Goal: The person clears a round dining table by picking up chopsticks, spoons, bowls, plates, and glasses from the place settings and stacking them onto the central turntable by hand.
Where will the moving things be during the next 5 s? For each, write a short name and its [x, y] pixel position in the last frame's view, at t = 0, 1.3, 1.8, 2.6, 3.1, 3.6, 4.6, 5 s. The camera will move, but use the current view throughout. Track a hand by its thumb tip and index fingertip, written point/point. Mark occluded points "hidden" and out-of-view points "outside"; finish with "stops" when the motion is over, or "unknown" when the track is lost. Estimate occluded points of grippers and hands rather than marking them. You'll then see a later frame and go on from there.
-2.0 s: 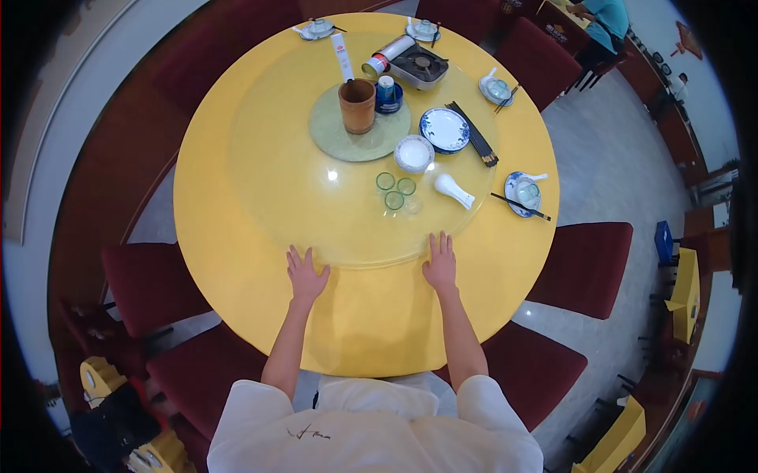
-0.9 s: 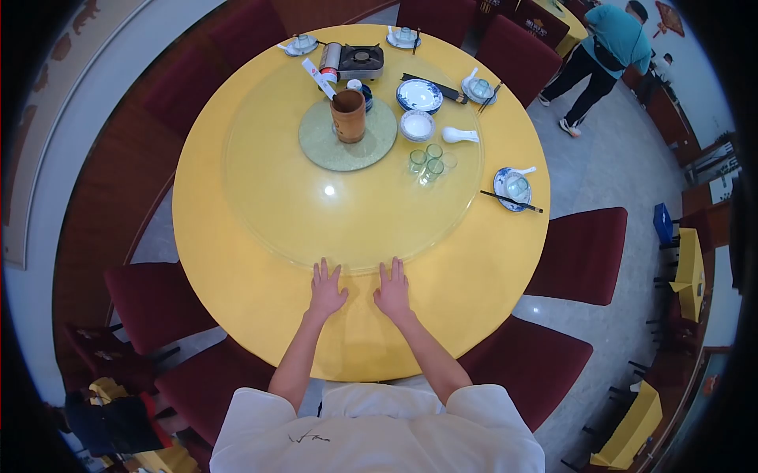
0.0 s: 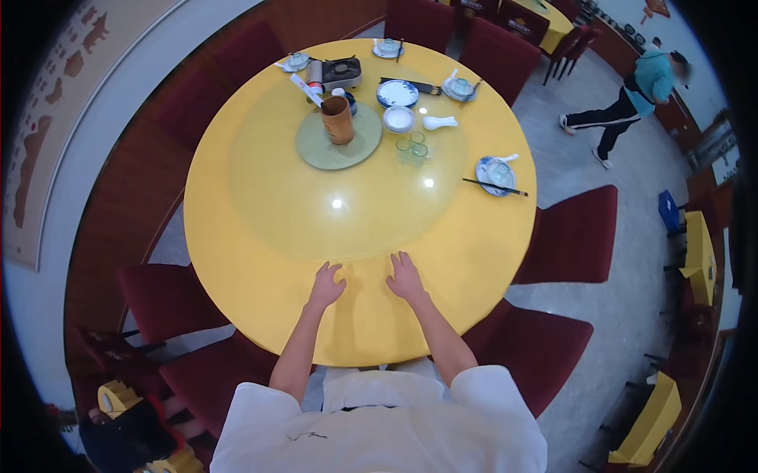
left hand: [344, 281]/[339, 265] [412, 447]/[407, 449] [521, 412]/[514, 410] [589, 331]/[586, 335] [597, 251]/[595, 255] [603, 213]/[604, 217] [534, 186]/[529, 190] [535, 188]/[530, 190]
right hand: [390, 278]/[395, 255] outside [584, 417]/[581, 416] [636, 285]/[634, 286] [634, 219]/[633, 222] [588, 143]/[589, 145] [529, 127]/[525, 130] [515, 127]/[512, 131]

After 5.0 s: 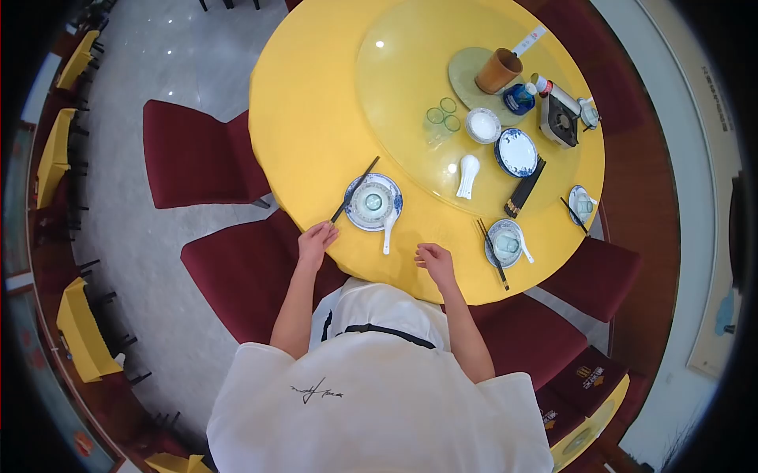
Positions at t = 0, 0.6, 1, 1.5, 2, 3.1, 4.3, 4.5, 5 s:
pair of black chopsticks: [354, 192] [441, 208] [516, 228] [529, 192] [526, 186] [523, 188] hidden hidden hidden
small green drinking glass: [373, 202] [373, 202] [373, 202] [373, 202] [373, 202] [373, 202] [372, 203] [375, 185] [415, 143]
left hand: [327, 225]/[330, 223] [403, 238]/[405, 234] [492, 247]/[490, 246] [521, 217]/[518, 216] [521, 205]/[516, 202] [384, 239]/[380, 240] [364, 194]/[365, 199] [372, 184]/[367, 182] [408, 129]/[407, 133]
right hand: [421, 250]/[418, 248] [453, 210]/[442, 208] [523, 229]/[517, 227] [538, 187]/[535, 191] [527, 179]/[528, 184] [524, 188]/[528, 188] [374, 204]/[379, 196] [380, 189]/[384, 181] [413, 155]/[425, 141]

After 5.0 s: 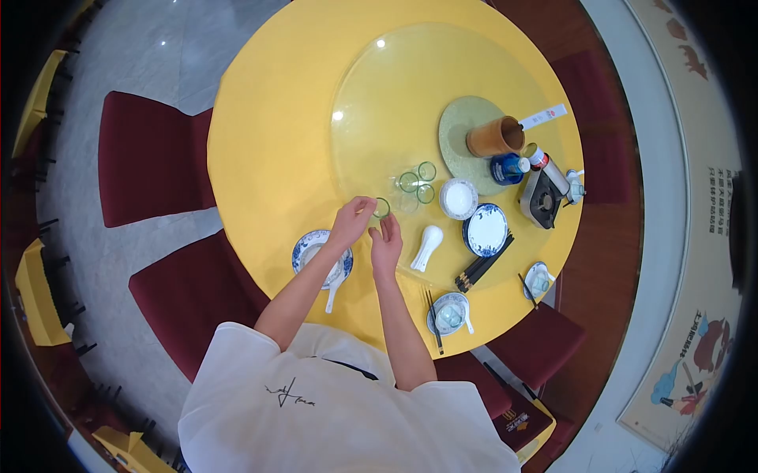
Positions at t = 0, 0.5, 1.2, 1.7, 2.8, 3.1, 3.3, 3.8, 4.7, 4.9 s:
small green drinking glass: [379, 210] [389, 200] stops
small white patterned bowl: [319, 260] [319, 260] [321, 263] [365, 268] [456, 197] stops
white ceramic spoon: [333, 293] [333, 293] [333, 293] [333, 293] [333, 293] [333, 293] [333, 293] [333, 293] [351, 290] [381, 288]
left hand: [374, 203]/[372, 202] [385, 187]/[386, 188] [305, 257]/[303, 255] [364, 269]/[355, 255] [485, 193]/[473, 187] [487, 195]/[474, 186] [485, 197]/[478, 186] [328, 294]/[327, 291] [348, 312]/[346, 296] [372, 312]/[374, 293]
right hand: [373, 230]/[390, 213] [376, 223]/[397, 206] [335, 265]/[341, 253] [384, 283]/[387, 271] [477, 218]/[476, 214] [474, 219]/[474, 214] [478, 228]/[484, 221] [380, 294]/[379, 286] [348, 299]/[352, 293] [377, 293]/[387, 282]

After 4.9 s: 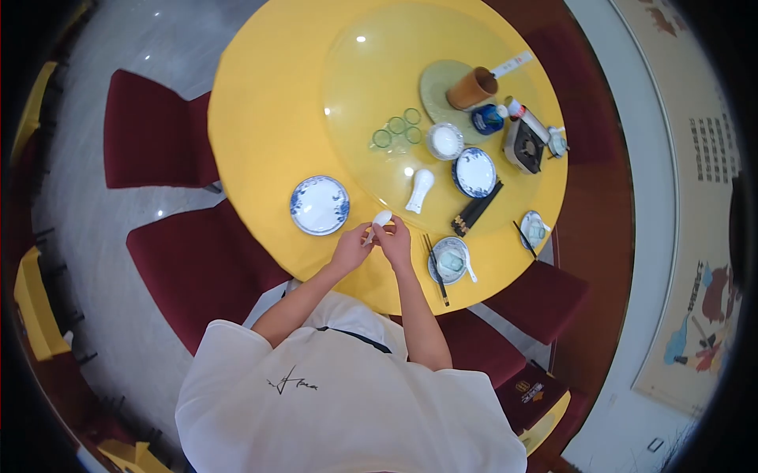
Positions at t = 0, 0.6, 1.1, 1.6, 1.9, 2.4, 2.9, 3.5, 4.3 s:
white ceramic spoon: [379, 222] [414, 189] [415, 185] [418, 185] stops
blue and white plate: [320, 206] [320, 206] [320, 206] [320, 206] [320, 206] [320, 206] [319, 206] [329, 227] [478, 198]
left hand: [372, 245]/[372, 226] [409, 210]/[407, 199] [412, 200]/[411, 193] [414, 198]/[414, 193] [414, 198]/[412, 190] [382, 192]/[379, 190] [289, 195]/[287, 195] [297, 202]/[306, 212] [490, 168]/[479, 174]
right hand: [376, 226]/[384, 217] [416, 188]/[423, 173] [416, 181]/[426, 168] [417, 180]/[428, 166] [418, 181]/[427, 167] [418, 191]/[425, 179] [346, 202]/[348, 197] [353, 229]/[355, 223] [494, 218]/[495, 213]

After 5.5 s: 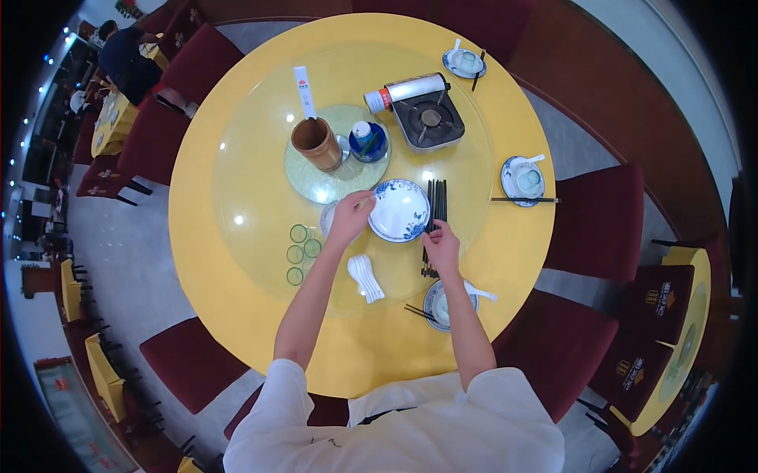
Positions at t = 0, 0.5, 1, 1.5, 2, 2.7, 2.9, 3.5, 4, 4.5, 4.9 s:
pair of black chopsticks: [423, 315] [423, 315] [423, 315] [446, 323] [439, 326] [440, 292] [446, 249] [440, 229] stops
left hand: [374, 200]/[370, 195] [379, 334]/[384, 329] [405, 334]/[407, 329] [406, 315]/[413, 310] [401, 311]/[408, 305] [444, 311]/[448, 309] [447, 284]/[447, 285] [434, 271]/[434, 264] [429, 268]/[420, 255] stops
right hand: [425, 234]/[435, 223] [454, 309]/[456, 300] [486, 360]/[492, 349] [492, 337]/[487, 336] [480, 344]/[476, 345] [447, 331]/[442, 330] [442, 305]/[438, 305] [436, 235]/[435, 238] [430, 225]/[433, 225] [430, 225]/[436, 226] [431, 229]/[446, 216]

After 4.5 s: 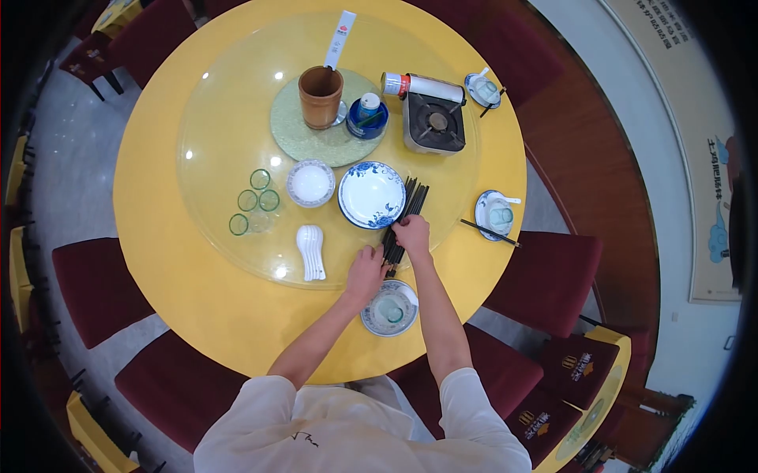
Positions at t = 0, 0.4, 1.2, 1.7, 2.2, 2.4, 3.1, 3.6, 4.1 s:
small green drinking glass: [392, 312] [392, 312] [392, 312] [394, 315] [382, 320] [350, 305] [256, 254] [248, 246] [251, 246]
left hand: [386, 267]/[381, 246] [386, 267]/[384, 245] [384, 283]/[381, 270] [390, 310]/[389, 311] [374, 320]/[373, 316] [338, 310]/[337, 302] [248, 263]/[245, 254] [245, 261]/[240, 248] [250, 263]/[243, 248]
right hand: [397, 222]/[402, 225] [400, 225]/[418, 218] [418, 267]/[428, 259] [403, 317]/[401, 309] [387, 324]/[391, 315] [353, 318]/[361, 301] [263, 274]/[270, 247] [252, 268]/[261, 243] [254, 270]/[261, 242]

